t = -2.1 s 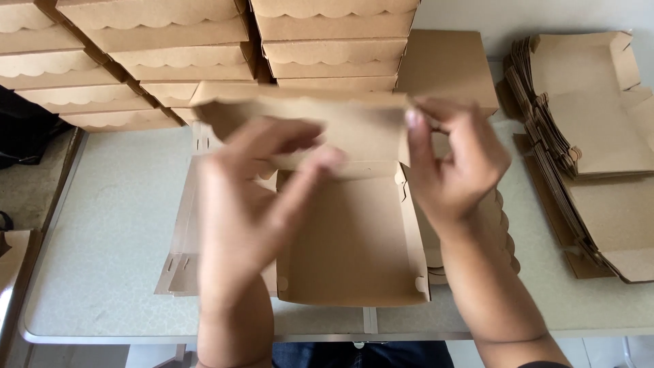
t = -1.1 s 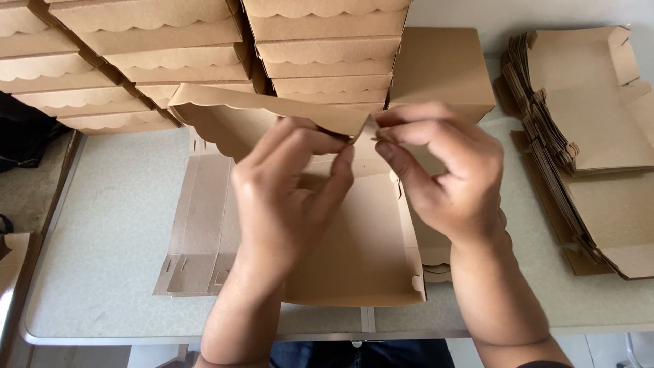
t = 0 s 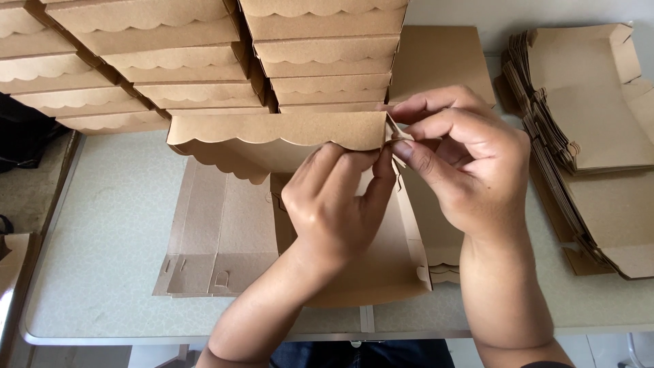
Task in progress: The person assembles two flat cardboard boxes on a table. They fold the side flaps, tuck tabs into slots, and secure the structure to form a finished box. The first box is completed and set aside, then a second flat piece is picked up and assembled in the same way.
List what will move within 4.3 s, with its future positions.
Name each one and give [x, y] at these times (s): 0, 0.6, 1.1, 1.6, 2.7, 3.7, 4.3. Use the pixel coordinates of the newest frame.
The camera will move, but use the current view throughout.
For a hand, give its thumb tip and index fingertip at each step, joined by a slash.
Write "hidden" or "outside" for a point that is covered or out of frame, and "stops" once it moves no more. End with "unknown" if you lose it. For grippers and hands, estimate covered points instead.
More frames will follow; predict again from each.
left hand: [386, 147]/[374, 164] [386, 159]/[373, 176] [380, 156]/[373, 167] [374, 154]/[370, 180] [368, 154]/[366, 172] [373, 158]/[364, 178] [386, 166]/[379, 177]
right hand: [399, 136]/[408, 142] [398, 149]/[408, 156] [403, 143]/[408, 142] [401, 147]/[400, 150] [397, 143]/[401, 149] [407, 154]/[394, 150] [402, 159]/[398, 154]

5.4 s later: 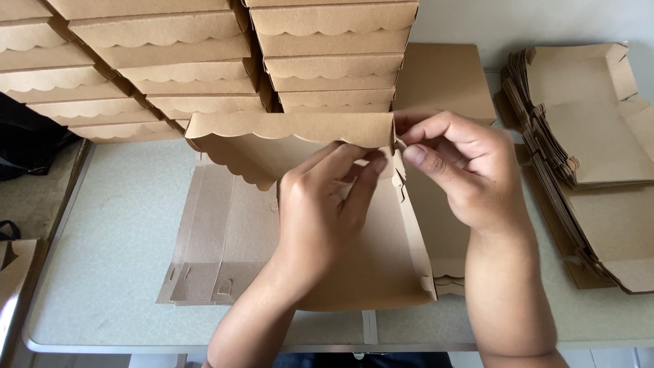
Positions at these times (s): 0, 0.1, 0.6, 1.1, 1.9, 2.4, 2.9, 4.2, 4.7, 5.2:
brown cardboard box with scalloped lid: [337, 199] [337, 200] [334, 197] [341, 195] [345, 157] [343, 170] [349, 168] [313, 145] [322, 160] [304, 200]
left hand: [376, 159]/[376, 164] [380, 157]/[376, 170] [375, 149]/[378, 155] [411, 174]/[398, 146] [245, 129]/[262, 100] [241, 157]/[276, 126] [269, 153]/[293, 117] [151, 93]/[171, 121] [137, 97]/[149, 128] [180, 94]/[171, 133]
right hand: [408, 151]/[404, 145] [408, 151]/[404, 146] [386, 159]/[403, 154] [429, 123]/[444, 131] [476, 98]/[462, 70] [437, 149]/[397, 124] [434, 139]/[403, 114] [388, 133]/[373, 96] [411, 156]/[395, 90] [407, 247]/[392, 146]

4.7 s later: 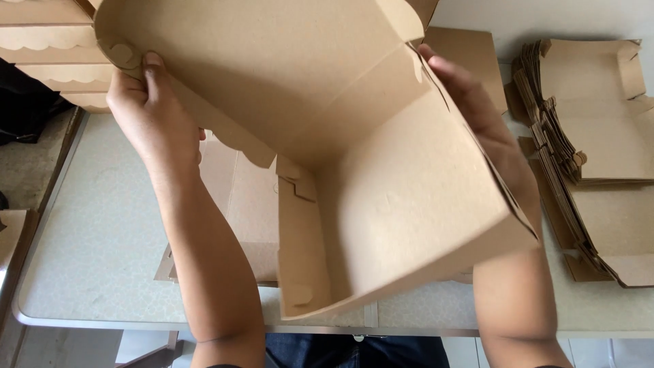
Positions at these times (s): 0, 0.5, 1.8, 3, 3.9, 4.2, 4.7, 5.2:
brown cardboard box with scalloped lid: [342, 138] [322, 178] [404, 111] [402, 132] [418, 111] [417, 104] [408, 132] [429, 132]
left hand: [145, 60]/[157, 94] [191, 59]/[181, 101] [275, 130]/[302, 34] [299, 69]/[340, 61] [347, 112]/[308, 27] [319, 101]/[281, 14] [380, 198]/[329, 84] [399, 282]/[412, 163]
right hand: [441, 137]/[430, 66] [432, 230]/[423, 125] [513, 117]/[508, 44] [501, 97]/[500, 61] [542, 112]/[572, 34] [517, 157]/[590, 48] [542, 71]/[451, 86] [550, 97]/[500, 72]

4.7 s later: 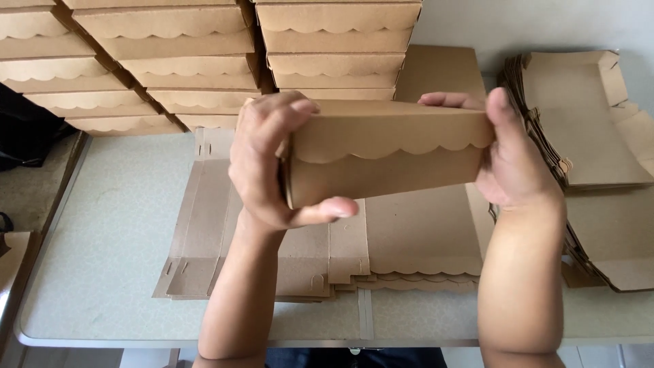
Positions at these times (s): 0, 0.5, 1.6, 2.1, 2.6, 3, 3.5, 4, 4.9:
brown cardboard box with scalloped lid: [386, 148] [475, 136] [465, 68] [457, 63] stops
left hand: [355, 211]/[303, 110] [367, 289]/[382, 179] [372, 136]/[354, 126] [364, 171]/[358, 134] [363, 164]/[352, 126] [362, 167]/[356, 139] [364, 168]/[357, 145] [365, 168]/[364, 145] [369, 165]/[369, 151]
right hand: [501, 90]/[426, 104] [518, 112]/[473, 90] [511, 104]/[510, 112] [456, 113]/[483, 99] [452, 116]/[469, 111] [375, 158]/[375, 146] [371, 161]/[376, 146] [373, 163]/[375, 145] [380, 155]/[376, 145]

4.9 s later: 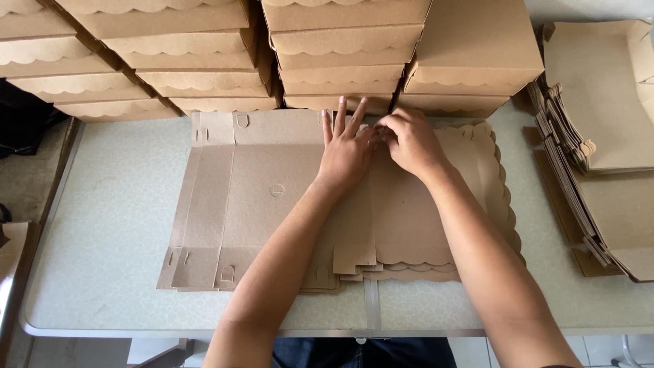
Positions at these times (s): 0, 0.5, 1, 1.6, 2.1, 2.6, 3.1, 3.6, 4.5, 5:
flat cardboard box blank with scalloped edge: [339, 196] [341, 193] [339, 192] [346, 196] [353, 199] [329, 163] [342, 116] [336, 116] [338, 116] [349, 118]
left hand: [374, 148]/[374, 132] [364, 123]/[361, 122] [344, 118]/[336, 130] [343, 135]/[351, 129] [315, 99]/[328, 88] [173, 70]/[183, 64] [199, 60]/[187, 108] [213, 59]/[212, 98] [239, 93]/[243, 91] [261, 128]/[257, 101]
right hand: [387, 136]/[382, 126] [387, 118]/[381, 104] [483, 127]/[520, 72] [553, 159]/[584, 72] [607, 208]/[630, 155] [495, 167]/[502, 151] [444, 109]/[467, 147] [421, 106]/[453, 131] [442, 95]/[431, 83] [435, 89]/[432, 87]

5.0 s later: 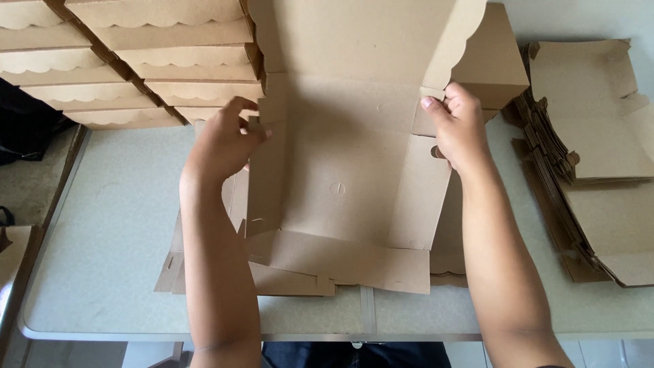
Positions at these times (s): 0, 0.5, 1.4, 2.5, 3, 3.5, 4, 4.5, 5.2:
flat cardboard box blank with scalloped edge: [347, 128] [332, 151] [324, 152] [322, 154] [321, 152] [322, 153] stops
left hand: [263, 136]/[260, 111] [255, 145]/[254, 144] [386, 184]/[375, 150] [415, 232]/[410, 184] [430, 234]/[422, 231] [418, 231]/[423, 225] [423, 254]/[421, 243] [379, 156]/[368, 169] [375, 145]/[371, 151]
right hand: [427, 102]/[425, 100] [395, 139]/[409, 122] [397, 143]/[397, 125] [391, 134]/[393, 125] [394, 141]/[396, 119] [396, 138]/[398, 117] [387, 147]/[387, 123] [381, 167]/[387, 164] [400, 158]/[407, 137]

